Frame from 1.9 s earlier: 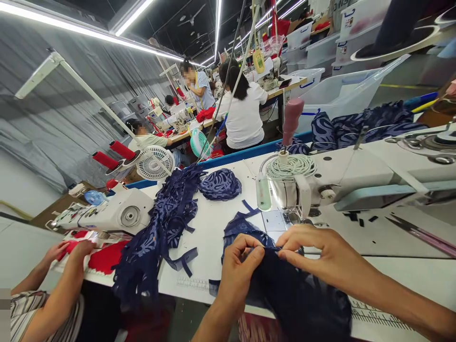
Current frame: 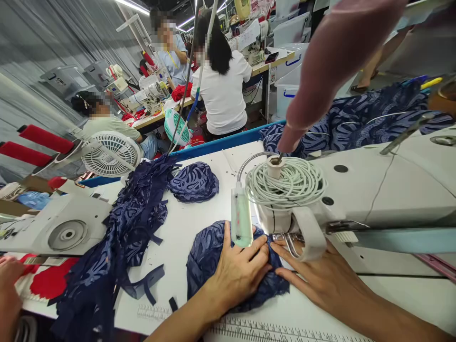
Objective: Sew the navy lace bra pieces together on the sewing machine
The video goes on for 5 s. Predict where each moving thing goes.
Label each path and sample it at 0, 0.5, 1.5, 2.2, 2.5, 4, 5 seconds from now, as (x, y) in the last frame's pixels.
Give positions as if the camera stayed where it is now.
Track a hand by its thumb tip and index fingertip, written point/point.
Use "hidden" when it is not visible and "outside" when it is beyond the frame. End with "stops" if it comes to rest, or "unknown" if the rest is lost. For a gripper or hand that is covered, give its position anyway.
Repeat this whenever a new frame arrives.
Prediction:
navy lace bra: (232, 266) (231, 257) (228, 255) (243, 269) (260, 253) (253, 251) (259, 248)
left hand: (267, 262)/(269, 250) (263, 256)/(268, 248) (258, 252)/(268, 244) (238, 236)/(246, 239) (254, 251)/(255, 250) (259, 249)/(271, 245) (255, 246)/(266, 243)
right hand: (283, 263)/(272, 242) (282, 256)/(273, 238) (292, 255)/(279, 246) (308, 292)/(294, 307) (375, 340)/outside (317, 283)/(277, 266) (313, 285)/(275, 264)

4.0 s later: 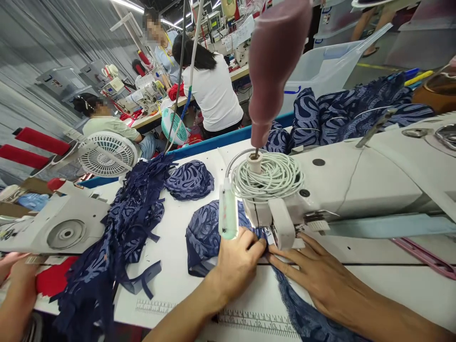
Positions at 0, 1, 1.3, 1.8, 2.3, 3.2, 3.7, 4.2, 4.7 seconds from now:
navy lace bra: (246, 245) (251, 242) (253, 243) (247, 239) (248, 237) (242, 238) (233, 242) (220, 230) (213, 225)
left hand: (251, 243)/(263, 239) (247, 240)/(258, 236) (259, 253)/(265, 249) (259, 256)/(269, 245) (252, 243)/(265, 234) (254, 240)/(263, 238) (254, 246)/(263, 248) (266, 251)/(271, 251) (253, 242)/(261, 241)
right hand: (305, 273)/(268, 259) (302, 275)/(266, 257) (301, 283)/(269, 265) (305, 288)/(270, 270) (295, 282)/(266, 261) (297, 272)/(265, 255) (297, 270)/(267, 259) (305, 276)/(274, 271) (299, 266)/(267, 256)

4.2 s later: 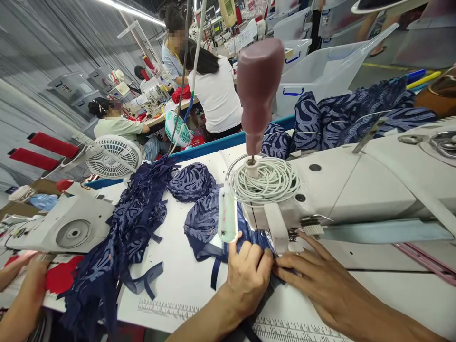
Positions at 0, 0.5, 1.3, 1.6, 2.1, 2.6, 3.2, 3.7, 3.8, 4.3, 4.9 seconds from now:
navy lace bra: (221, 233) (214, 227) (209, 223) (207, 217) (207, 218) (207, 217) (205, 211) (201, 235) (193, 247) (210, 297) (227, 268)
left hand: (266, 254)/(271, 254) (253, 244)/(261, 244) (253, 246)/(267, 240) (250, 240)/(261, 241) (258, 247)/(267, 244) (246, 258)/(265, 250) (241, 233)/(253, 231) (212, 269)/(230, 269) (203, 287)/(210, 273) (197, 238)/(209, 232) (268, 248)/(261, 228)
right hand: (306, 280)/(274, 274) (300, 270)/(267, 259) (291, 270)/(264, 258) (285, 266)/(261, 251) (289, 267)/(270, 262) (292, 252)/(271, 244) (289, 244)/(299, 261) (256, 262)/(218, 254) (226, 267)/(198, 266) (241, 295)/(254, 310) (279, 272)/(267, 264)

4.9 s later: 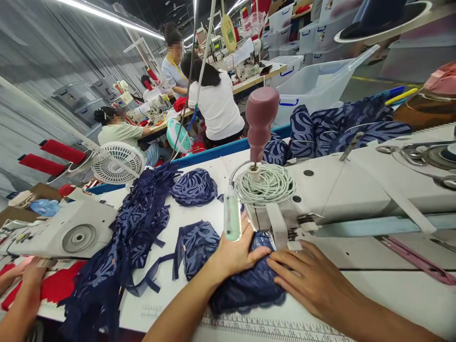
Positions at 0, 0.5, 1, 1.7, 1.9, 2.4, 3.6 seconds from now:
navy lace bra: (232, 271) (233, 264) (226, 250) (189, 298) (202, 341) (217, 242) (214, 246)
left hand: (270, 251)/(263, 232) (265, 248)/(259, 233) (262, 234)/(256, 219) (202, 331)/(208, 302) (231, 318)/(240, 319) (225, 266)/(236, 261) (261, 277)/(250, 233)
right hand: (281, 273)/(270, 266) (280, 269)/(268, 264) (280, 270)/(265, 262) (225, 270)/(206, 274) (157, 257)/(142, 240) (265, 287)/(254, 277) unknown

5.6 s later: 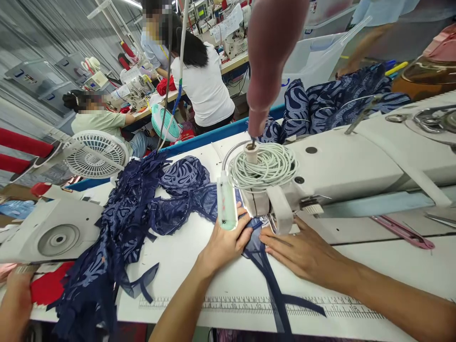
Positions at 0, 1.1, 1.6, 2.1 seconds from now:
navy lace bra: (217, 209) (213, 230) (220, 239) outside
left hand: (248, 229)/(256, 222) (243, 281)/(240, 255) (207, 236)/(199, 250) outside

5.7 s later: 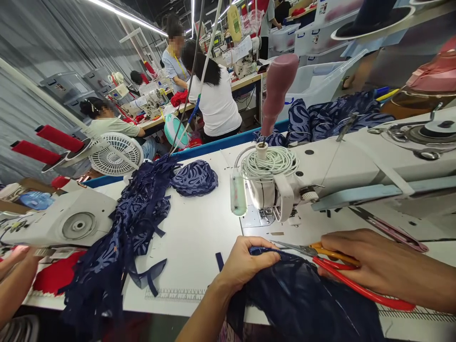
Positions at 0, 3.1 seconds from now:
navy lace bra: (303, 294) (264, 307)
left hand: (284, 255)/(279, 253) (213, 281)/(209, 284)

